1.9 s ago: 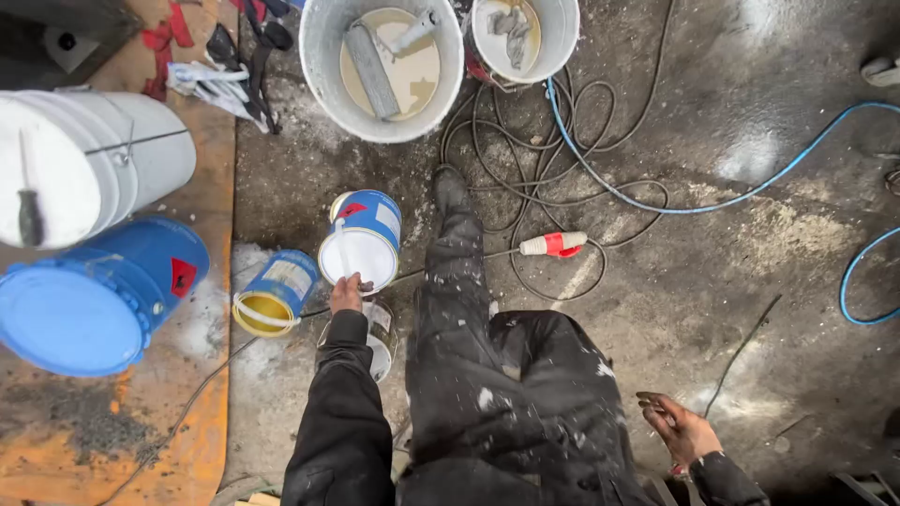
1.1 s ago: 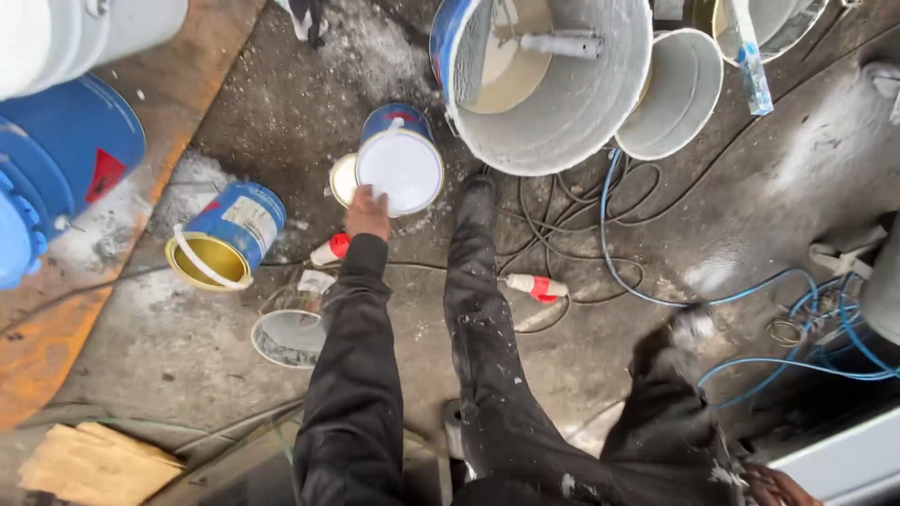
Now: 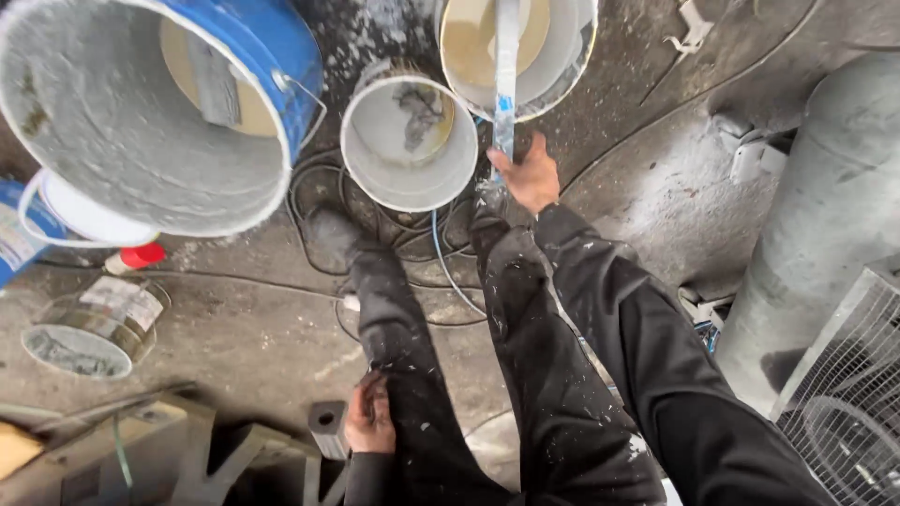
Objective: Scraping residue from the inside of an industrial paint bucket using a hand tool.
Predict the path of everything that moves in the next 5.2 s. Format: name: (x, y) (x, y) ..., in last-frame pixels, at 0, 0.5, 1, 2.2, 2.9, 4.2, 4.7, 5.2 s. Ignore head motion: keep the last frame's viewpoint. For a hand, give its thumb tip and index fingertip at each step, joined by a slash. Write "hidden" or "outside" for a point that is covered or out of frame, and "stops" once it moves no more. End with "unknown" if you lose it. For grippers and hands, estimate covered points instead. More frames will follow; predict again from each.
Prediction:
flat stirring stick with blue end: (505, 82) (566, 47) (546, 73) (534, 56) (482, 103) (535, 63) (503, 72) (541, 72)
left hand: (380, 397)/(378, 377) (424, 388)/(421, 374) (464, 385)/(464, 366) (459, 378)/(462, 365) (462, 378)/(464, 367) (456, 382)/(459, 368) stops
right hand: (491, 155)/(539, 139) (597, 118)/(612, 116) (595, 131)/(600, 85) (575, 88)/(575, 61) (539, 122)/(523, 103) (579, 113)/(569, 69) (553, 124)/(539, 79) (635, 104)/(591, 71)

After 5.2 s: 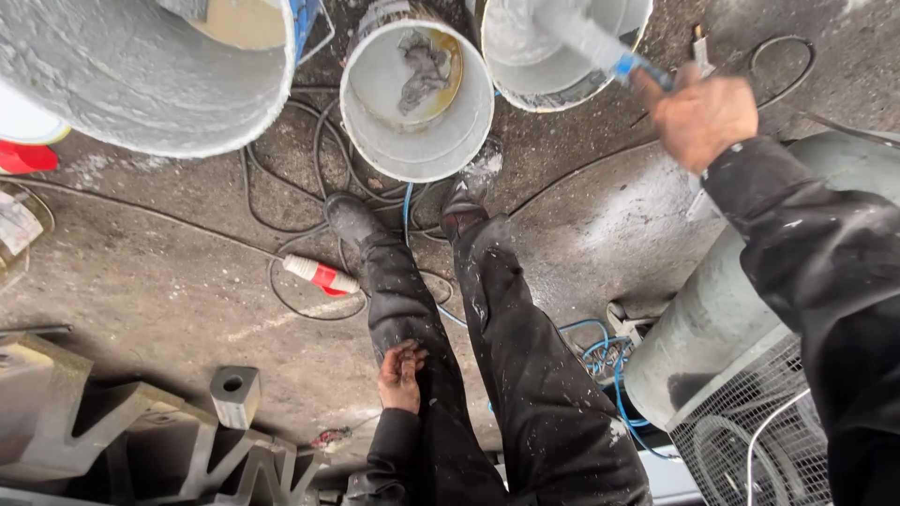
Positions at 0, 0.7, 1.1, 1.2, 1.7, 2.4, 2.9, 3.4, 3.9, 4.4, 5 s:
flat stirring stick with blue end: (602, 49) (539, 76) (589, 66) (576, 74) (576, 100) (586, 82) (556, 91) stops
left hand: (408, 360)/(412, 345) (412, 351)/(415, 342) (404, 353)/(407, 342) (406, 354)/(409, 341) (382, 308)/(376, 286) (365, 231)/(360, 215) (331, 279)/(336, 274) (304, 293)/(316, 285) (314, 398)/(306, 324) outside/(242, 437) (174, 488)/(206, 383)
right hand: (677, 111)/(642, 66) (576, 118)/(572, 93) (624, 133)/(616, 94) (623, 141)/(618, 98) (612, 177)/(615, 141) (608, 156)/(611, 118) (572, 189)/(582, 172) (488, 186)/(494, 166) (337, 365)/(306, 315) (342, 351)/(295, 325) (139, 474)/(162, 378)

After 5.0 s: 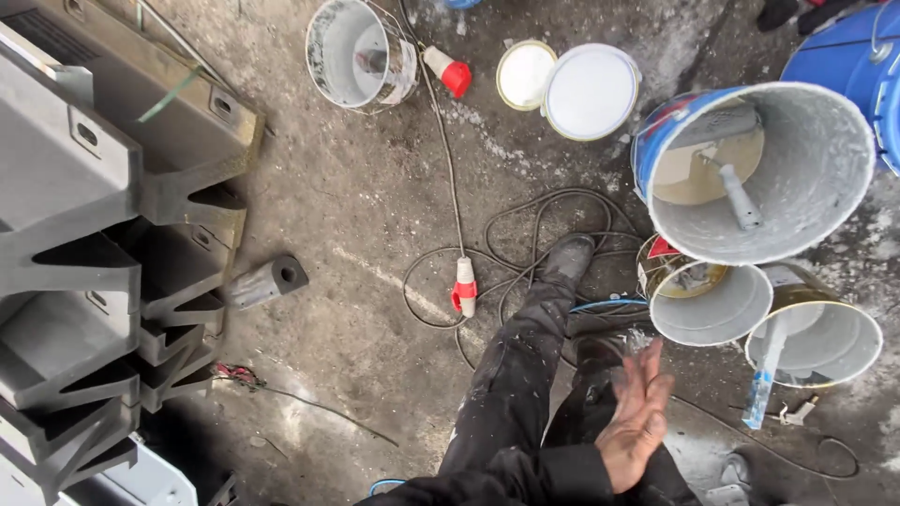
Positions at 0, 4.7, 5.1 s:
left hand: (663, 417)/(671, 378) outside outside/(519, 484)
right hand: (645, 393)/(626, 346) outside outside

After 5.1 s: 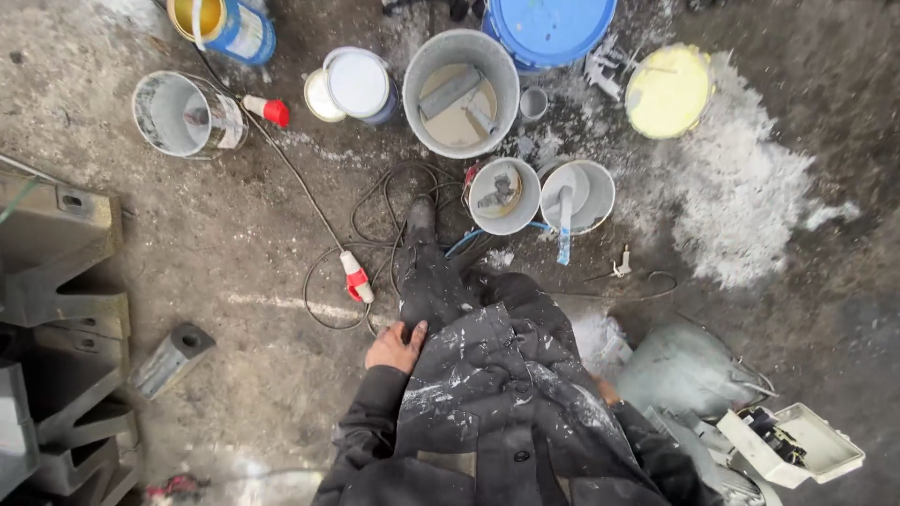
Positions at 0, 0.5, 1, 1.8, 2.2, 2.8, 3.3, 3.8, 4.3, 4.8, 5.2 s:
left hand: (426, 322)/(406, 329) (433, 351)/(422, 360) (468, 241)/(463, 210) (335, 169)/(358, 176) (371, 163)/(381, 166) (354, 136)/(357, 124) (307, 142)/(309, 150) (259, 125)/(260, 113) outside outside (320, 8)/(327, 5)
right hand: (587, 375)/(579, 349) (599, 408)/(586, 407) (499, 255)/(478, 231) (348, 198)/(339, 165) (418, 211)/(420, 200) (407, 156)/(401, 153) (382, 160)/(390, 156) (342, 154)/(348, 147) (351, 138)/(355, 130) (390, 141)/(394, 135) (345, 57)/(368, 51)

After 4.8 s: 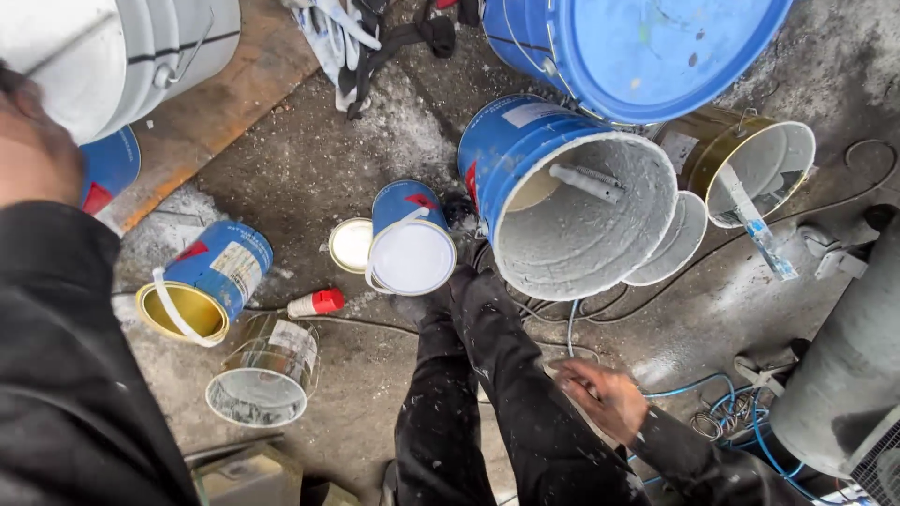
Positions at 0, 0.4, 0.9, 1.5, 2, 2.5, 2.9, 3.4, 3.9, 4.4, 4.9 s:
black-handled screwdriver: hidden (382, 317) (482, 360) (503, 322) (482, 372) (447, 384) (450, 382) (460, 374) (464, 373) (463, 380) (466, 380)
paint roller coated in gray paint: (574, 177) (574, 177) (574, 177) (574, 177) (574, 177) (561, 176) (562, 175) (561, 173) (546, 181) (551, 188) (579, 222)
left hand: (26, 85)/(13, 70) (378, 325)/(378, 309) (449, 387)/(450, 375) (407, 272)/(380, 248) (500, 379)/(505, 370) (460, 389)/(466, 384) (462, 388)/(469, 384) (470, 385)/(476, 381) (473, 386)/(480, 381) (472, 393)/(480, 388) (474, 393)/(483, 389)
right hand: (565, 386)/(556, 364) (463, 369)/(467, 314) (488, 396)/(500, 373) (505, 350)/(514, 330) (546, 382)/(546, 379) (601, 190)/(607, 180) (594, 189)/(602, 182) (603, 191)/(609, 178) (564, 192)/(574, 178) (575, 202)/(586, 186) (602, 258)/(613, 236)

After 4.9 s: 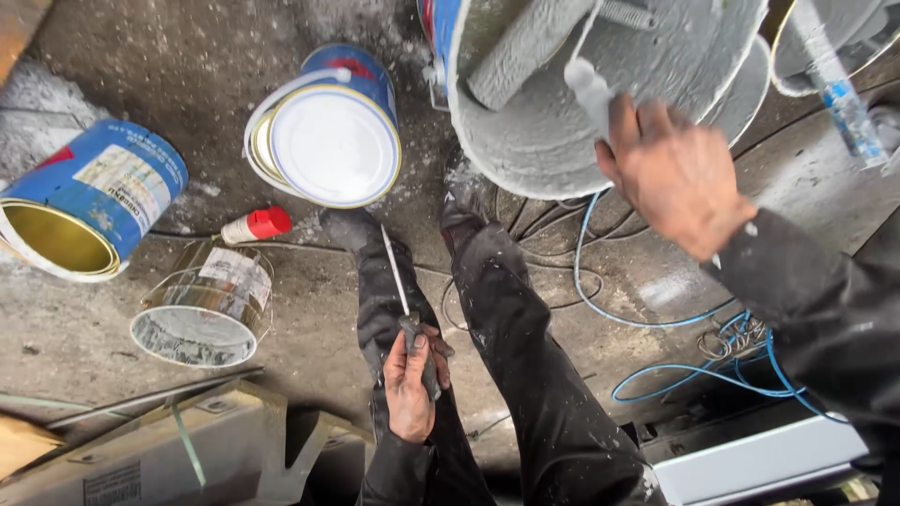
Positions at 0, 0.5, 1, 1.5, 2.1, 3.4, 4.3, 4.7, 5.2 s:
black-handled screwdriver: (409, 320) (419, 316) (417, 314) (427, 323) (412, 297) (476, 304) (486, 358) (560, 341) (615, 353)
paint roller coated in gray paint: (574, 66) (525, 48) (522, 66) (527, 58) (540, 58) stops
left hand: (419, 338)/(434, 330) (432, 337)/(444, 328) (428, 335)/(440, 331) (435, 345)/(449, 340) (423, 321)/(436, 310) (362, 305)/(372, 295) (499, 363)/(504, 365) (569, 349)/(572, 361) (622, 363)/(624, 346)
right hand: (610, 130)/(630, 90) (580, 83)/(554, 52) (530, 115)/(532, 100) (574, 87)/(544, 84) (606, 87)/(574, 54) (481, 344)/(488, 327) (674, 331)/(673, 312) (788, 288)/(789, 280) (683, 381)/(650, 366)

